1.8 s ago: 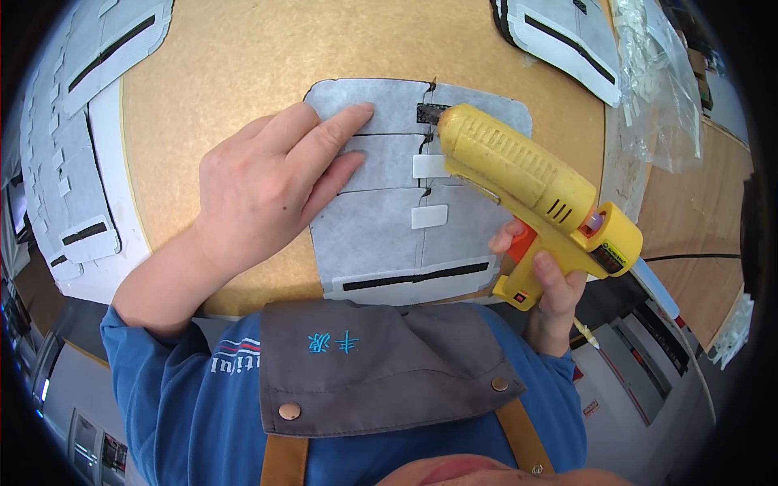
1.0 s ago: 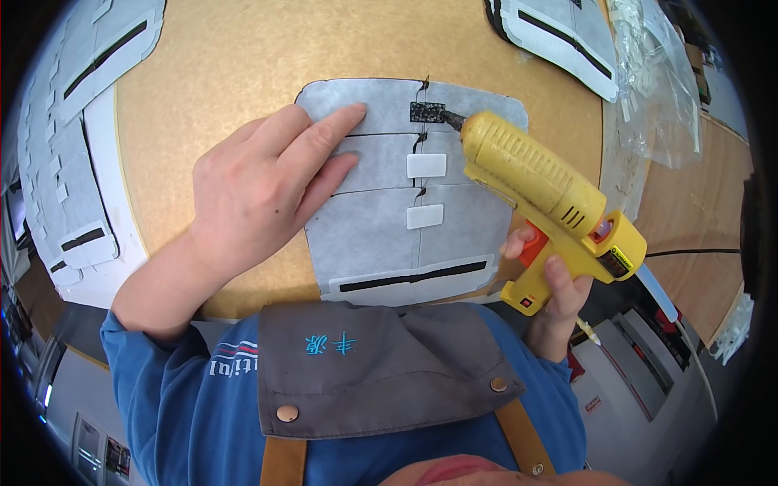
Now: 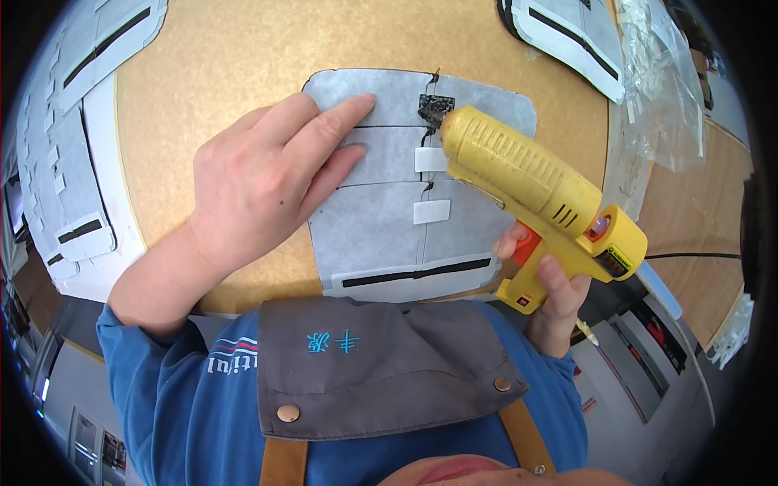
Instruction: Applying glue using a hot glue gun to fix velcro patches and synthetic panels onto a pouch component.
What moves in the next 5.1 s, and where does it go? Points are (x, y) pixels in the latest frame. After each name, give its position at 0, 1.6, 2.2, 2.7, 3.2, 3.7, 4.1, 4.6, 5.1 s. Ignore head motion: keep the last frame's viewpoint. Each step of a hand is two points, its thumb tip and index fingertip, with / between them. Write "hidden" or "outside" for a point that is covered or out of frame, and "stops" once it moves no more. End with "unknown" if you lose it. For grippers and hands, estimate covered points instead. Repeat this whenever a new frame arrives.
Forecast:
yellow hot glue gun: (548, 197) (561, 203) (567, 213) (613, 238) stops
small white rectangular pad: hidden hidden hidden hidden hidden (408, 254) (451, 241) (452, 206) (432, 106)
bunch of small white pads: hidden hidden hidden (316, 198) (347, 225) (383, 233) (372, 211) (356, 179) hidden
left hand: (340, 150)/(371, 103) (336, 151)/(368, 104) (299, 143)/(313, 87) (303, 248)/(344, 117) (374, 239)/(405, 179) (414, 244)/(456, 177) (403, 204)/(425, 215) (420, 204)/(407, 201) (378, 122)/(399, 98)
right hand: (544, 262)/(537, 201) (550, 264)/(544, 210) (576, 254)/(541, 225) (619, 257)/(614, 229) (606, 257)/(599, 260) (428, 254)/(447, 246) (464, 256)/(470, 247) (458, 216)/(466, 206) (450, 116)/(456, 120)

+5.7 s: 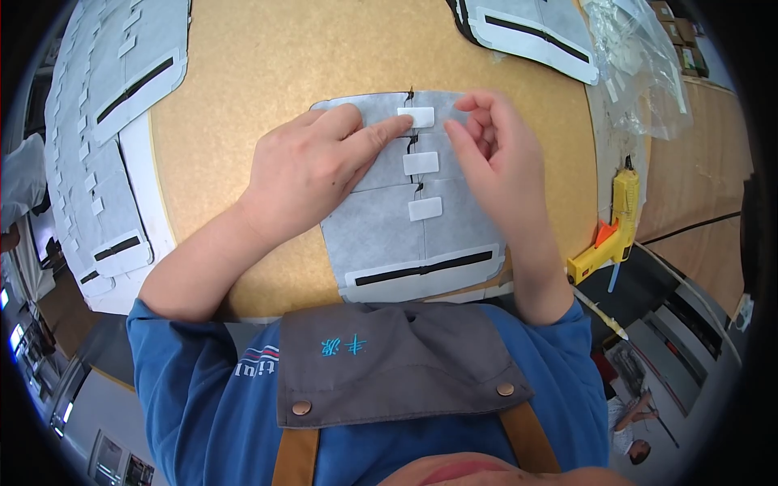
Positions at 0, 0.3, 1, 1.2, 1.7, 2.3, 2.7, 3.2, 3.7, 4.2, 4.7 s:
set of three grey panels with white pads: (416, 196) (416, 196) (416, 196) (416, 196) (416, 196) (416, 196) (410, 188) (412, 184) (129, 146) stops
small white rectangular pad: (416, 117) (417, 115) (418, 117) (418, 117) (418, 117) (418, 117) (418, 117) (416, 110) (115, 85) stops
grey and black zippered pouch panel: (532, 23) (532, 23) (532, 23) (532, 23) (532, 23) (532, 23) (532, 23) (532, 23) (532, 23) (532, 23) (520, 5)
left hand: (373, 146)/(406, 123) (369, 147)/(407, 123) (370, 137)/(406, 102) (411, 63)/(449, 28) (476, 63)/(516, 47) (462, 116)/(468, 99) (297, 97)/(284, 117) (333, 180)/(312, 180) (95, 146)/(103, 144) (76, 151)/(81, 147) (440, 175)/(471, 176)
right hand: (448, 129)/(457, 117) (430, 177)/(430, 130) (446, 152)/(467, 103) (485, 126)/(502, 92) (504, 113)/(513, 85) (530, 94)/(516, 75) (451, 121)/(450, 117) (494, 96)/(487, 91) (505, 94)/(494, 90) (489, 93)/(483, 93) (526, 43)/(541, 7)

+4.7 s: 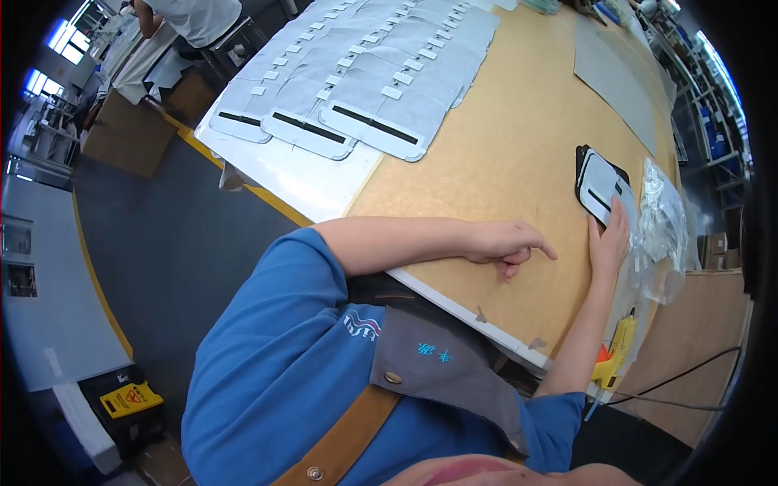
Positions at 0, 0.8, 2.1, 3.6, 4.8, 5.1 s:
grey and black zippered pouch panel: (605, 191) (596, 202) (530, 240) (545, 216) (538, 227) (538, 227)
grey and black zippered pouch panel: hidden (618, 197) (635, 197) (518, 256) (529, 247) (529, 247)
left hand: (538, 245)/(547, 261) (525, 194)/(522, 220) (513, 180)/(496, 181) (497, 211)/(506, 180) (503, 195)/(499, 179) (506, 190)/(500, 183)
right hand: (599, 215)/(615, 196) (600, 228)/(606, 218) (649, 218)/(653, 210) (552, 255)/(565, 254) (590, 213)/(602, 196) (604, 206)/(604, 199)

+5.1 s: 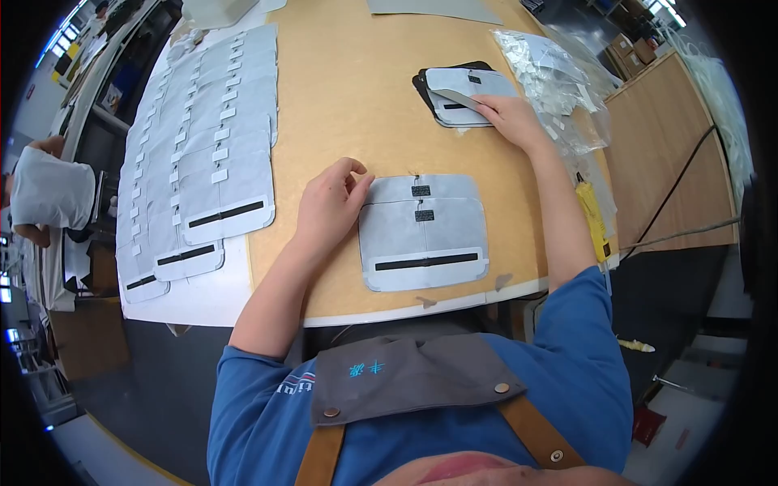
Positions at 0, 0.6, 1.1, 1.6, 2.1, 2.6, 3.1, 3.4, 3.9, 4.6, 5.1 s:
grey and black zippered pouch panel: (424, 242) (424, 242) (424, 242) (424, 242) (424, 242) (424, 242) (424, 242) (424, 242) (423, 213) (422, 202) (422, 202)
grey and black zippered pouch panel: (468, 90) (493, 86) (414, 238) (422, 262) (429, 259) (429, 270) (430, 268) (428, 261) stops
left hand: (368, 179)/(360, 176) (386, 178)/(377, 180) (382, 165)/(398, 202) (395, 238)/(399, 235) (388, 230)/(384, 226) (383, 242)/(377, 222) (380, 237)/(369, 211) (374, 204)/(359, 176) (378, 197)/(366, 183) (380, 224)/(386, 188) (391, 206)/(390, 174)
right hand: (478, 109)/(475, 102) (507, 87)/(502, 78) (481, 239)/(464, 222) (468, 210)/(470, 182) (484, 230)/(487, 235) (473, 236)/(481, 234) (472, 235)/(483, 229) (463, 202)/(477, 170) (453, 204)/(464, 184) (467, 215)/(462, 192) (434, 209)/(443, 167)

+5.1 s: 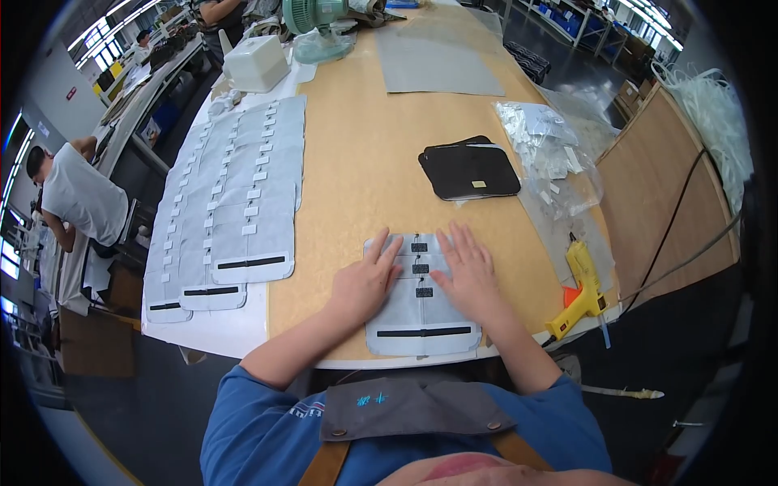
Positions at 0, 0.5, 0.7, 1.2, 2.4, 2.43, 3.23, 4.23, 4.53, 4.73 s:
yellow hot glue gun: (585, 286) (585, 286) (585, 286) (586, 282) (575, 276) (566, 275) (505, 314) (501, 327) (496, 332) (496, 331)
left hand: (395, 269)/(395, 241) (380, 255)/(378, 238) (357, 233)/(366, 232) (345, 222)/(360, 220) (372, 245)/(372, 260) (377, 250)/(375, 263) (391, 349)/(403, 331) (396, 368)/(398, 350) stops
right hand: (433, 274)/(443, 235) (458, 269)/(471, 232) (544, 277)/(564, 255) (569, 298)/(589, 311) (569, 323)/(564, 283) (557, 320)/(555, 283) (509, 350)/(500, 321) (502, 367)/(496, 330) stops

